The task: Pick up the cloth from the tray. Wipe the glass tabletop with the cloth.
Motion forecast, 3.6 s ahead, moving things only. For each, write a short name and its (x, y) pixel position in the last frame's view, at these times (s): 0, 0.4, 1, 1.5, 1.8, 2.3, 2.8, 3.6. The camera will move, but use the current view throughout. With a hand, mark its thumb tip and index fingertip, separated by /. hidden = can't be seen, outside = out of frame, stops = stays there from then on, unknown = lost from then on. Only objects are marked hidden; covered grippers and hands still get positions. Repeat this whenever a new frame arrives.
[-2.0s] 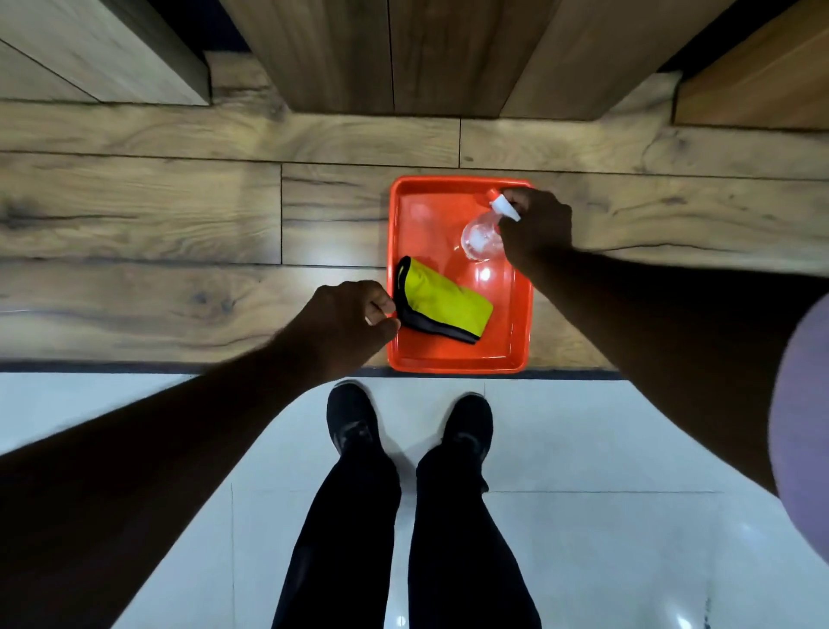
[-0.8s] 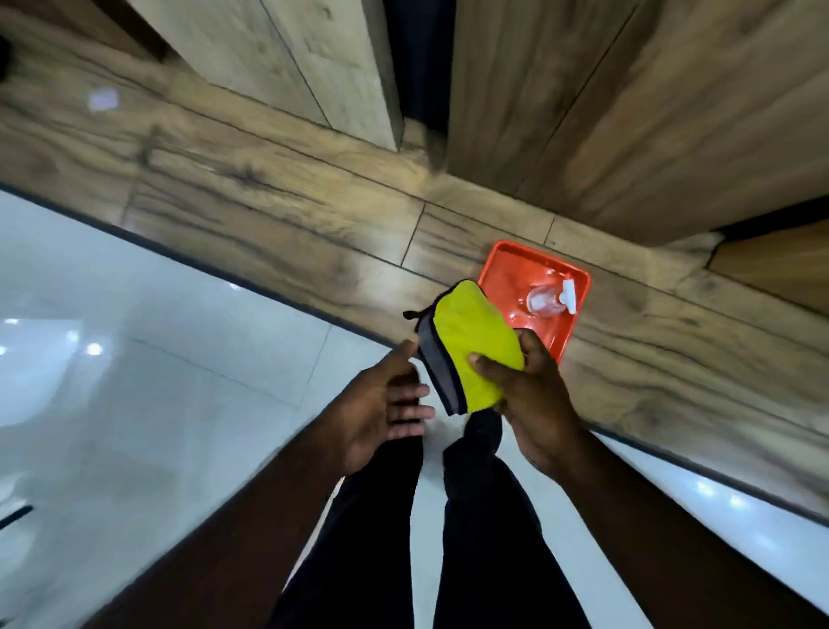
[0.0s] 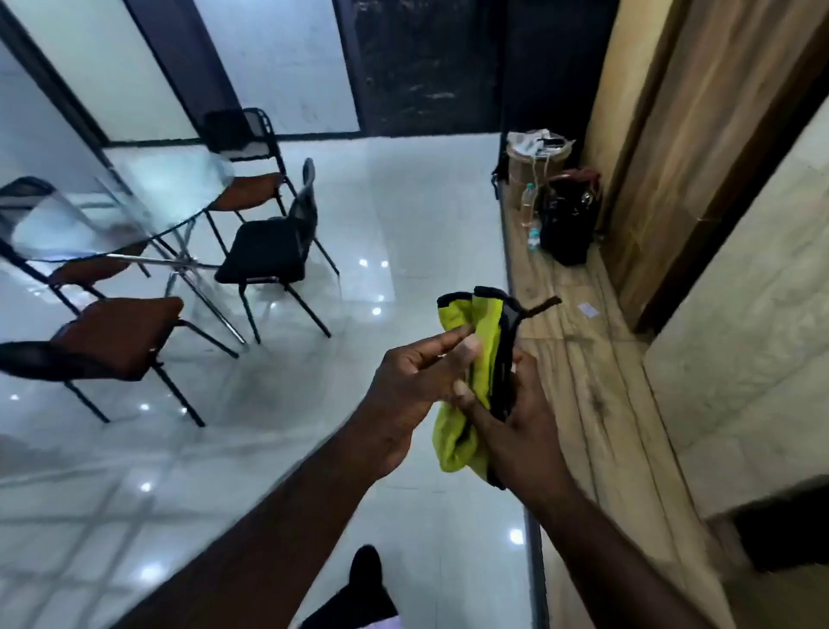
yellow cloth with black trim: (477, 383) (249, 321) (132, 280) (114, 177) (90, 170) (59, 97) (72, 123) (80, 217)
left hand: (488, 348)/(478, 330) (223, 339)/(206, 305) (163, 271)/(161, 263) (99, 198)/(96, 200) (59, 174)/(61, 178) (47, 85)/(48, 89) (55, 113)/(55, 109) (63, 245)/(59, 255)
right hand: (451, 388)/(481, 354) (271, 287)/(262, 290) (175, 291)/(169, 243) (95, 164)/(94, 161) (105, 164)/(98, 160) (41, 75)/(41, 80) (82, 134)/(86, 137) (105, 244)/(82, 242)

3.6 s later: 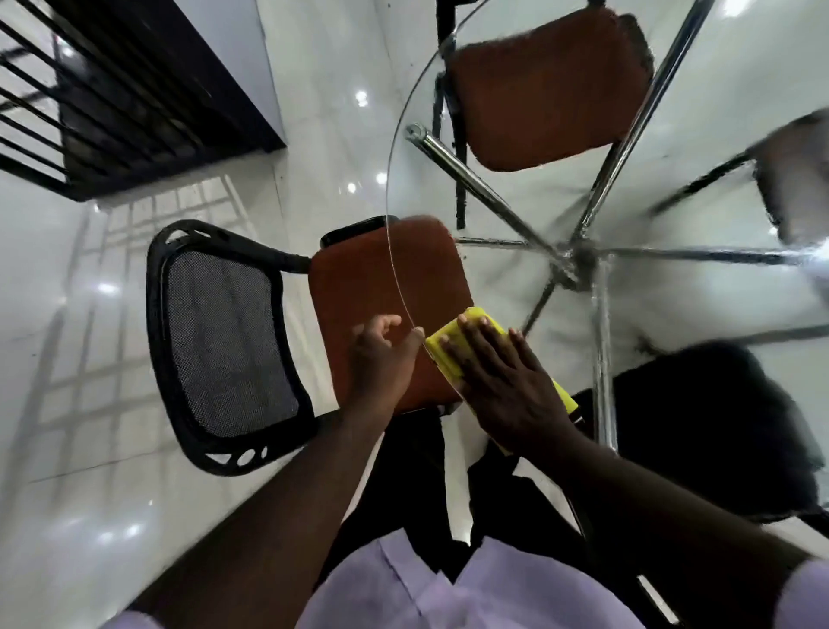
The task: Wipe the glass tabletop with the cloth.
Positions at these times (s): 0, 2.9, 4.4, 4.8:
yellow cloth with black trim: (492, 372) hidden hidden (565, 375)

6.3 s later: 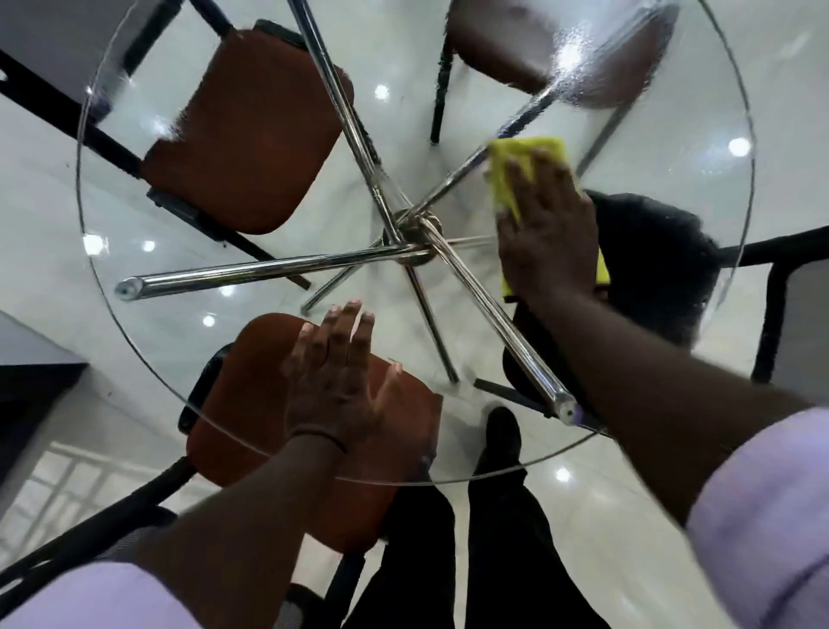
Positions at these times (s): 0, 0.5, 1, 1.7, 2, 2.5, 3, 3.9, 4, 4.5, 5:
yellow cloth with black trim: (541, 214) (617, 328) (651, 284) (705, 177) (740, 158) (718, 252) (690, 315) (658, 279) (687, 223) (629, 192) (436, 226)
left hand: (388, 366)/(360, 310) (401, 361)/(366, 303) (525, 323)/(496, 265) (524, 325)/(496, 265) (522, 324)/(496, 264) (521, 325)/(495, 264) (526, 326)/(500, 264) (524, 325)/(496, 266) (523, 324)/(494, 265) (527, 320)/(498, 263) (305, 400)/(249, 366)
right hand: (503, 227)/(518, 182) (569, 320)/(594, 270) (615, 291)/(608, 244) (665, 172)/(683, 124) (700, 164)/(712, 119) (742, 227)/(788, 221) (710, 313)/(736, 323) (641, 304)/(624, 262) (672, 226)/(665, 180) (600, 197)/(594, 152) (409, 250)/(406, 206)

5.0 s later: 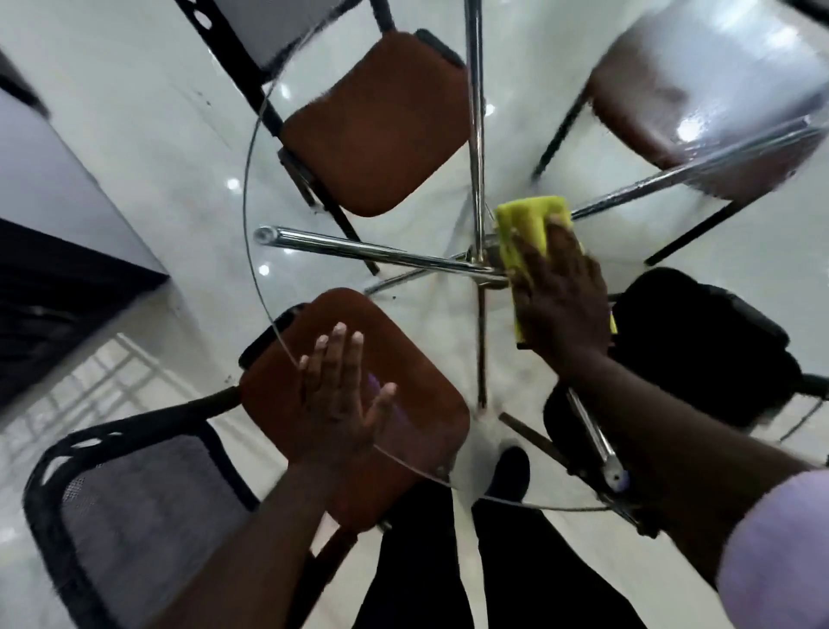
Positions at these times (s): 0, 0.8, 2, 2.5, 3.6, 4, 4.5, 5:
yellow cloth with black trim: (547, 266) (330, 343) outside hidden hidden hidden outside outside
left hand: (382, 378)/(344, 332) (285, 348)/(259, 315) outside unknown
right hand: (515, 279)/(525, 241) (325, 383)/(302, 349) outside unknown

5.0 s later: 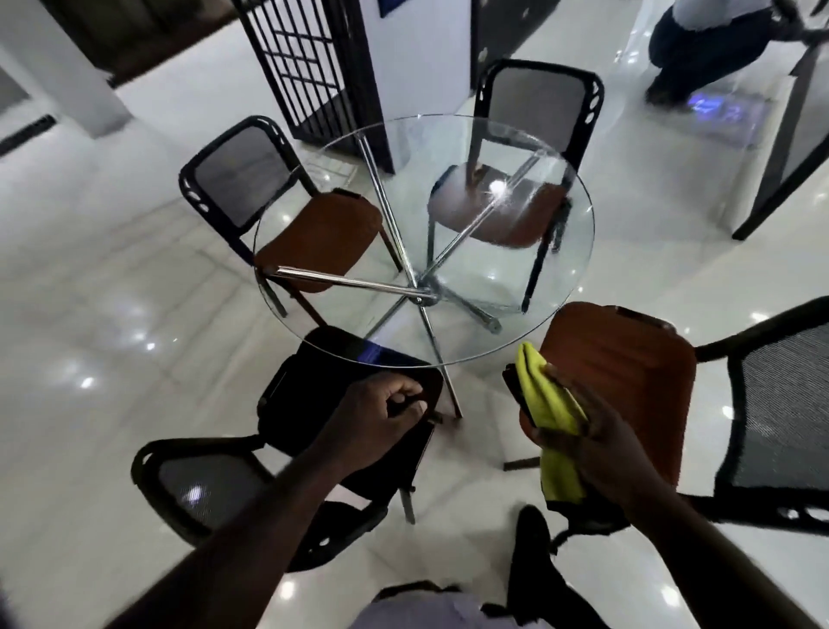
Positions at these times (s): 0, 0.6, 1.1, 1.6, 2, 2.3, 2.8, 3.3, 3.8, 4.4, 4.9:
yellow cloth with black trim: (554, 428) (443, 317) (429, 330) (477, 305) (488, 304) (399, 251) (404, 235) (446, 229) (482, 275) (474, 312) (540, 235)
left hand: (424, 408)/(423, 392) (404, 377)/(378, 350) (367, 365)/(362, 341) (377, 307)/(364, 300) (380, 306)/(365, 295) (381, 305)/(365, 295) (384, 304)/(365, 296) (385, 304)/(364, 296) (390, 302)/(366, 294) (408, 308)/(368, 293) (452, 296)/(433, 268)
right hand: (531, 436)/(540, 370) (457, 340)/(425, 303) (412, 352)/(386, 341) (454, 325)/(428, 310) (472, 319)/(448, 304) (382, 255)/(369, 241) (385, 241)/(378, 223) (427, 229)/(428, 210) (462, 292)/(452, 272) (470, 317)/(454, 299) (524, 233)/(530, 212)

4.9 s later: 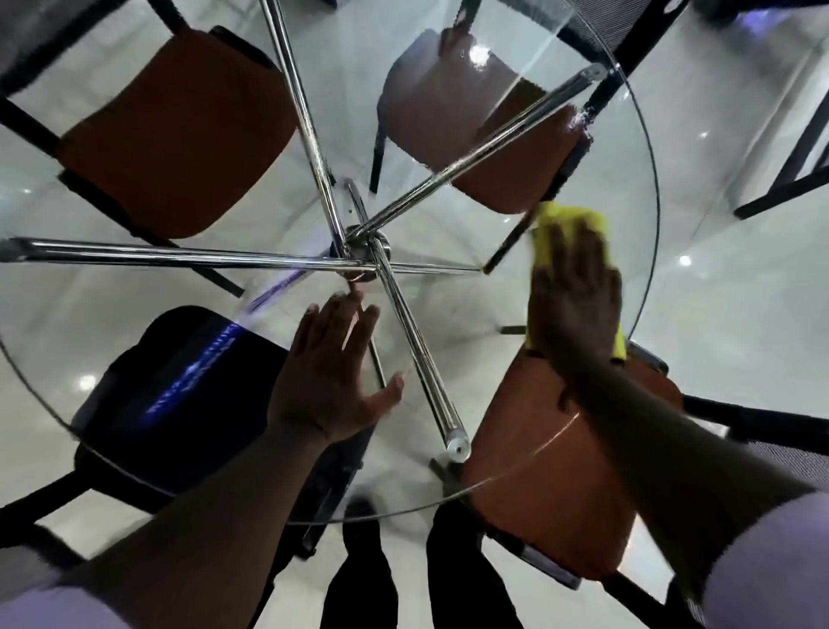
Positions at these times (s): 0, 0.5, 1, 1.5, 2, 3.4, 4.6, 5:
yellow cloth with black trim: (574, 279) (544, 188) (547, 337) (585, 387) (598, 311) (646, 244) (510, 455) outside
left hand: (396, 373)/(366, 307) (393, 375)/(364, 307) (395, 373)/(364, 307) (404, 367)/(371, 306) (484, 287)/(466, 233) (488, 286)/(466, 238) (494, 287)/(474, 239) (568, 556)/(545, 510)
right hand: (547, 267)/(565, 222) (498, 190)/(513, 146) (507, 344)/(510, 294) (586, 348)/(630, 323) (550, 335)/(546, 293) (650, 204)/(679, 178) (529, 422)/(542, 413) (678, 617)/(687, 591)

